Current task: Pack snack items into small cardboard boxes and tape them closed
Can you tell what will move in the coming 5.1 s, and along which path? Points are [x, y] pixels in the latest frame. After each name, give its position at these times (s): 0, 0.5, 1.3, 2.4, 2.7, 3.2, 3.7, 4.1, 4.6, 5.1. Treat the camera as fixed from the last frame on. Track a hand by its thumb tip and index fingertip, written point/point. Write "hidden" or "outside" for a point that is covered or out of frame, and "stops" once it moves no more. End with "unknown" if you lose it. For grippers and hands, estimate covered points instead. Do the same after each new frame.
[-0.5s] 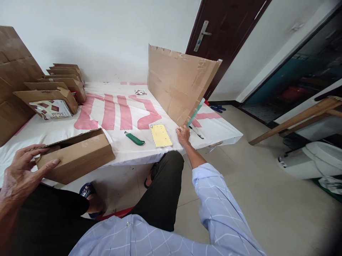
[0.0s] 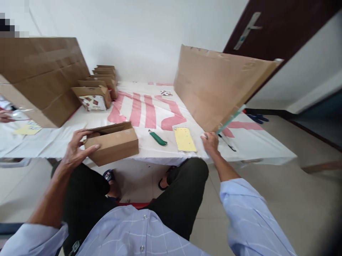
small brown cardboard box: [112, 144] [108, 140] [97, 139] [100, 141] [102, 142] [97, 143] [108, 142] [111, 130] [120, 111] [105, 111]
yellow snack box: hidden hidden [113, 143] [111, 143] [110, 144] [118, 144] [115, 140] [120, 99] [139, 121] [116, 136]
left hand: [99, 143]/[93, 134] [98, 146]/[94, 129] [97, 144]/[95, 130] [87, 143]/[86, 127] [85, 144]/[86, 129] [82, 147]/[86, 130] [103, 161]/[97, 134] [104, 146]/[97, 124] [117, 125]/[110, 112] [109, 153]/[108, 137]
right hand: [201, 136]/[201, 136] [200, 131]/[198, 132] [125, 148]/[120, 151] [116, 139]/[119, 136] [126, 134]/[127, 133] [126, 143]/[125, 137] [124, 141]/[125, 138] [127, 105]/[132, 95] [145, 121]/[150, 115] [122, 137]/[125, 132]

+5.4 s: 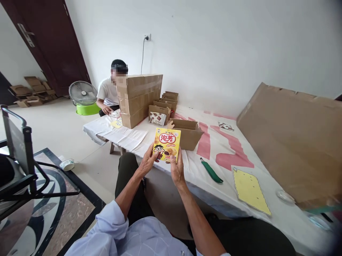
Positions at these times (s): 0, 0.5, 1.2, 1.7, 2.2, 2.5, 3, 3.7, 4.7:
yellow snack box: [167, 146] [158, 157] [162, 128] [160, 128] [159, 137] [158, 140] [159, 141] [160, 150] [170, 152]
left hand: [159, 151]/[158, 141] [154, 162]/[153, 156] [154, 136]/[151, 125] [155, 134]/[151, 124] [155, 143]/[152, 133] [154, 146]/[152, 138] [156, 148]/[153, 138] [155, 158]/[156, 149] [160, 160]/[164, 151]
right hand: [172, 154]/[176, 144] [160, 162]/[163, 156] [167, 141]/[174, 128] [166, 137]/[171, 127] [164, 145]/[165, 137] [163, 147]/[163, 141] [164, 148]/[166, 140] [191, 149]/[203, 142] [188, 151]/[192, 148]

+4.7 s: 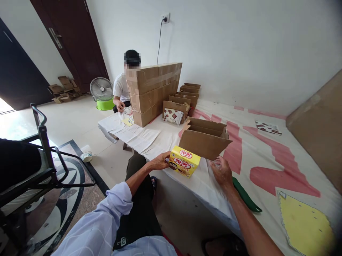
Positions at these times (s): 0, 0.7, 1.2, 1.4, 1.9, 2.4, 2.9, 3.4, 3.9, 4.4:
left hand: [171, 168]/[178, 158] [168, 168]/[177, 158] [171, 152]/[171, 143] [178, 148]/[175, 134] [184, 142]/[182, 133] [186, 139]/[185, 127] [184, 138]/[186, 130] [180, 139]/[187, 134] [179, 137]/[185, 134] [180, 138]/[185, 136]

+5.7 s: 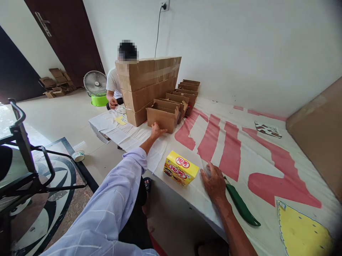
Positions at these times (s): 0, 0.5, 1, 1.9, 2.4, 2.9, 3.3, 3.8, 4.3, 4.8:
left hand: [167, 131]/[160, 125] [172, 130]/[160, 124] [170, 129]/[159, 122] [169, 147]/[174, 148] [169, 151]/[177, 150] unknown
right hand: [202, 169]/[206, 161] [202, 169]/[206, 162] [202, 169]/[205, 162] [202, 169]/[203, 163] [194, 180]/[194, 167] [181, 181]/[184, 171] [181, 180]/[185, 171] stops

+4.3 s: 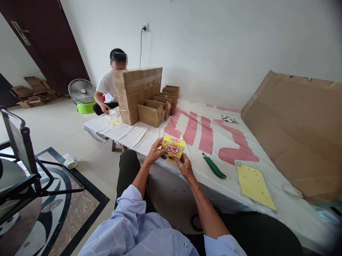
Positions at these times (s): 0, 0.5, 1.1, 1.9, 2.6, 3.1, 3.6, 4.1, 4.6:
yellow snack box: [173, 148] [172, 148] [172, 149] [172, 150] [167, 150] [163, 150] [164, 150] [167, 150] [172, 150]
left hand: [169, 150]/[166, 139] [169, 149]/[168, 139] [168, 155]/[167, 147] [168, 157]/[166, 147] [168, 158]/[165, 150] [168, 162]/[163, 152] [168, 160]/[164, 150] [169, 159]/[166, 151] [168, 158]/[168, 149]
right hand: [174, 156]/[176, 152] [175, 156]/[176, 152] [175, 157]/[176, 153] [173, 159]/[176, 154] [172, 161]/[175, 155] [170, 162]/[174, 156] [171, 163]/[174, 156] [173, 162]/[175, 156] [174, 159]/[176, 153]

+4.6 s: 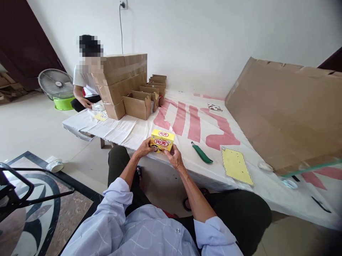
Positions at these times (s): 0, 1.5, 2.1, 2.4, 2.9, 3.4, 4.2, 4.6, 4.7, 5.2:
yellow snack box: [162, 141] [164, 141] [163, 141] [164, 141] [164, 141] [162, 141] [153, 133] [138, 113] stops
left hand: [158, 150]/[158, 141] [159, 149]/[159, 140] [159, 149]/[159, 140] [159, 149]/[158, 140] [159, 149]/[157, 140] [157, 149]/[157, 140] [148, 140]/[148, 133] [138, 120]/[134, 114] [137, 117]/[133, 112] [135, 119]/[129, 116]

